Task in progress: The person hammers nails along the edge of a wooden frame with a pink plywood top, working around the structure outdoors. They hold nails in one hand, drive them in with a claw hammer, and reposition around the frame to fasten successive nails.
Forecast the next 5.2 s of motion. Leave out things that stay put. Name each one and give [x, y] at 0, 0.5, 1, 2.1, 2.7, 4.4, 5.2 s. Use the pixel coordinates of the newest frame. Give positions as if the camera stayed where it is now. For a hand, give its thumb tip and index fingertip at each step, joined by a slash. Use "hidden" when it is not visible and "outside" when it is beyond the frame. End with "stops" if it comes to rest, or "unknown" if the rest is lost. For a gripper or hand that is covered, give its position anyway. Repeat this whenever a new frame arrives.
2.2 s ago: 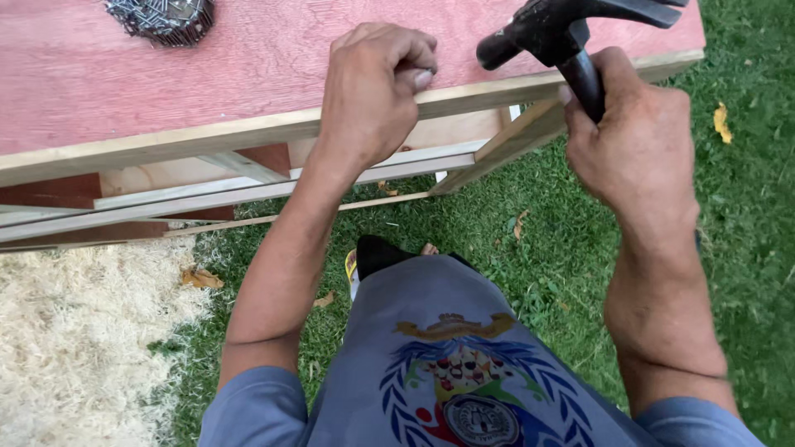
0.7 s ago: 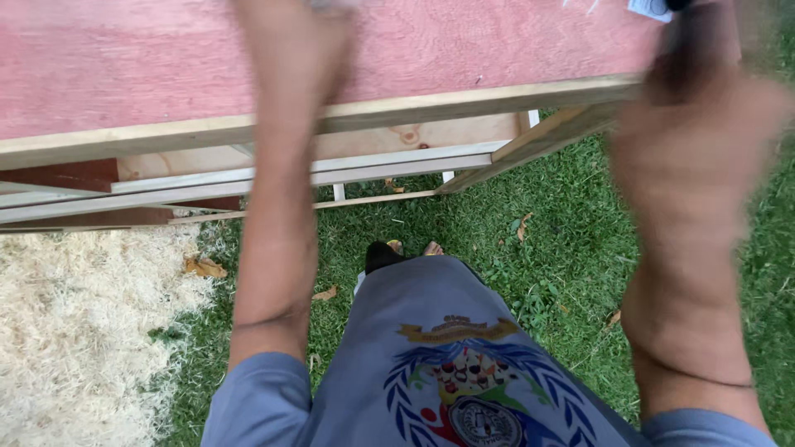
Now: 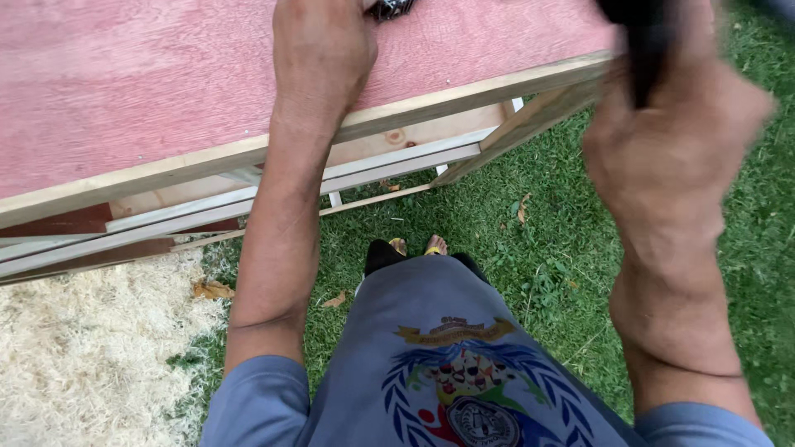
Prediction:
black claw hammer: [646, 37] [606, 63] [609, 26] outside [643, 27] [620, 42] [628, 3]
round holder bristling with nails: [390, 7] outside stops
right hand: [604, 76]/[612, 38] [584, 98]/[584, 72] [615, 64]/[630, 55] [756, 4]/outside [698, 40]/[708, 29] [669, 58]/[664, 36] [633, 19]/outside

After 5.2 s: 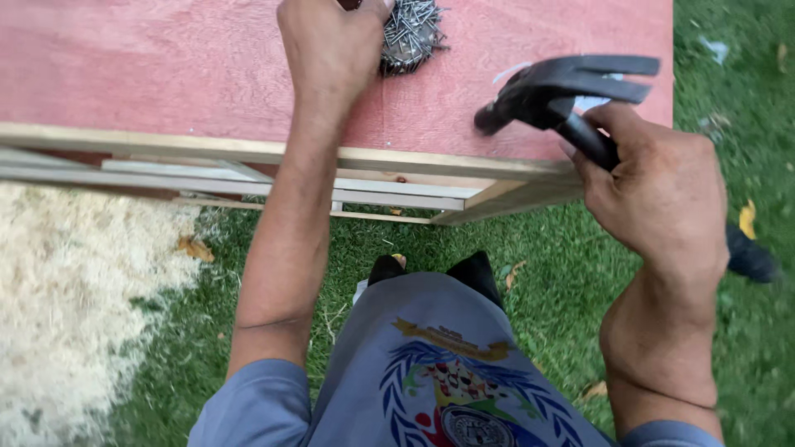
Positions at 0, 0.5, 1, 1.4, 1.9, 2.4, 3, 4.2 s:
black claw hammer: [574, 128] [595, 86] [553, 65] [554, 61] [544, 41] [543, 46] [549, 48] [654, 12]
left hand: outside [380, 14]/[389, 29] unknown
right hand: [575, 144]/[593, 115] [618, 90]/[612, 61] [570, 73]/[570, 56] [568, 75]/[568, 52] [573, 46]/[570, 22] [575, 42]/[571, 22] [581, 45]/[578, 26] [664, 33]/outside

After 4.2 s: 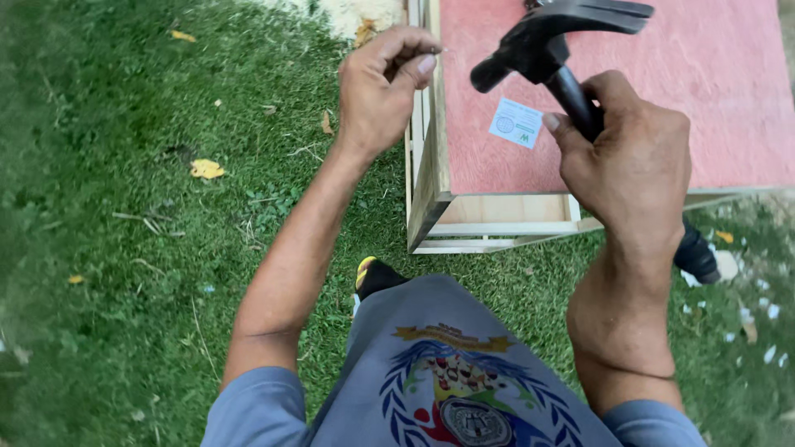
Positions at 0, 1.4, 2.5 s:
black claw hammer: [563, 84] [620, 67] [508, 102]
small steel nail: [441, 51] [453, 102] hidden
left hand: [427, 58]/[435, 50] [445, 105]/[443, 101] [461, 142]/[427, 79]
right hand: [551, 116]/[584, 101] [588, 90]/[599, 80] [551, 123]/[548, 112]

